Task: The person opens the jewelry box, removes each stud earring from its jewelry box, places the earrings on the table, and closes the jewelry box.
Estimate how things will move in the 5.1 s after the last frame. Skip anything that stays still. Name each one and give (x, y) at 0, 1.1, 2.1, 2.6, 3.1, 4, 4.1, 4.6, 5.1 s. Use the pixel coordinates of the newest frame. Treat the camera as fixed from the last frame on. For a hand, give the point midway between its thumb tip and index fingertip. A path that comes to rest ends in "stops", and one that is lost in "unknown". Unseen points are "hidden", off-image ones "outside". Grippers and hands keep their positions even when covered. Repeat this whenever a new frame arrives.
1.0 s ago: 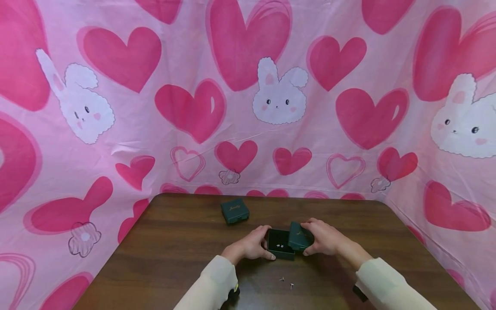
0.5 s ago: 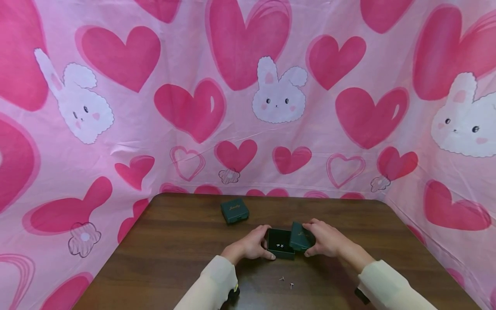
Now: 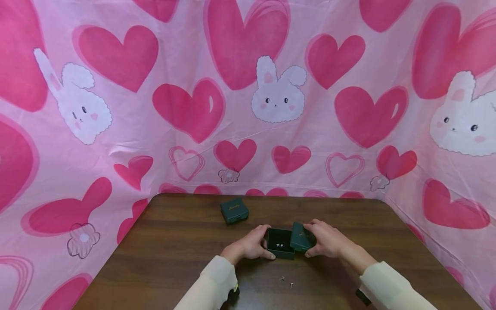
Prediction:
dark green jewelry box lid: (303, 237) (304, 238) (319, 242) (323, 243) (324, 245) (326, 246) (326, 246) (324, 245) (330, 245)
right hand: (306, 244) (307, 247) (317, 249) (320, 250) (322, 251) (324, 251) (324, 251) (323, 253) (314, 249)

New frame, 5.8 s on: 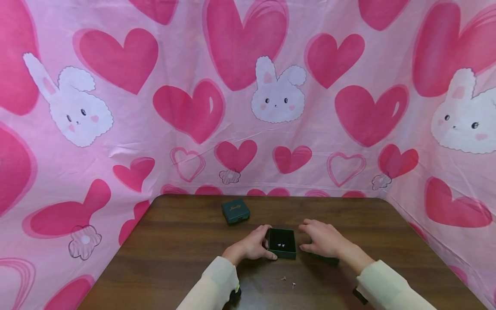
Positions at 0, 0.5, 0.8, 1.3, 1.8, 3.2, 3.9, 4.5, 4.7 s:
right hand: (301, 242) (289, 246) (287, 249) (284, 250) (283, 251) (286, 248) (287, 250) (290, 258) (290, 262)

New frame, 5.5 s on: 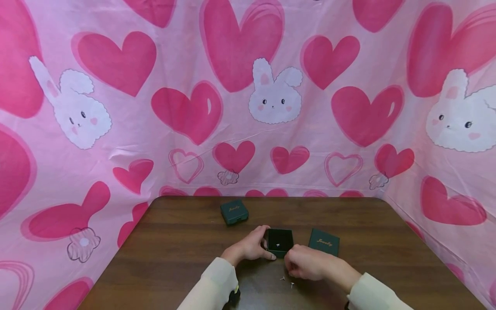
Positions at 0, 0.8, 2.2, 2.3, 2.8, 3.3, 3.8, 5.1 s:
right hand: (290, 278) (285, 261) (278, 249) (278, 249) (276, 249) (277, 248) (279, 249) (288, 251)

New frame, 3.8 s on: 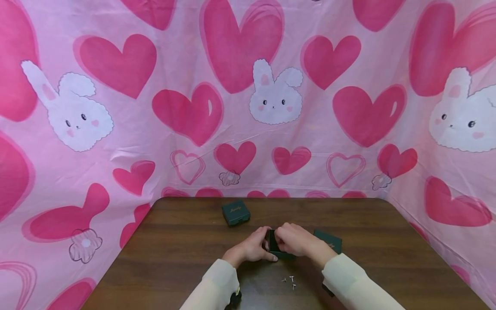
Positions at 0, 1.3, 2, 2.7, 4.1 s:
right hand: (279, 251) (289, 253) (289, 264) (286, 276) (311, 250)

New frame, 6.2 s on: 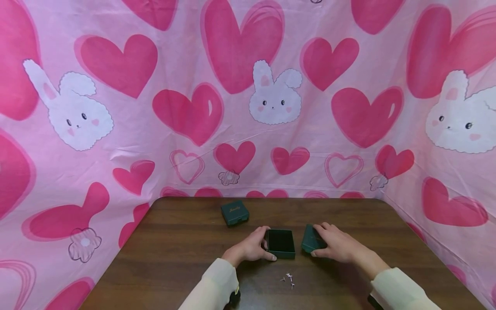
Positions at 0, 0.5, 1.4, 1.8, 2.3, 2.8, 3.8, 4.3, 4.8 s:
dark green jewelry box lid: (314, 240) (308, 236) (295, 238) (289, 238) (282, 240) (281, 240) stops
right hand: (314, 243) (307, 241) (295, 241) (287, 240) (279, 241) (276, 242) unknown

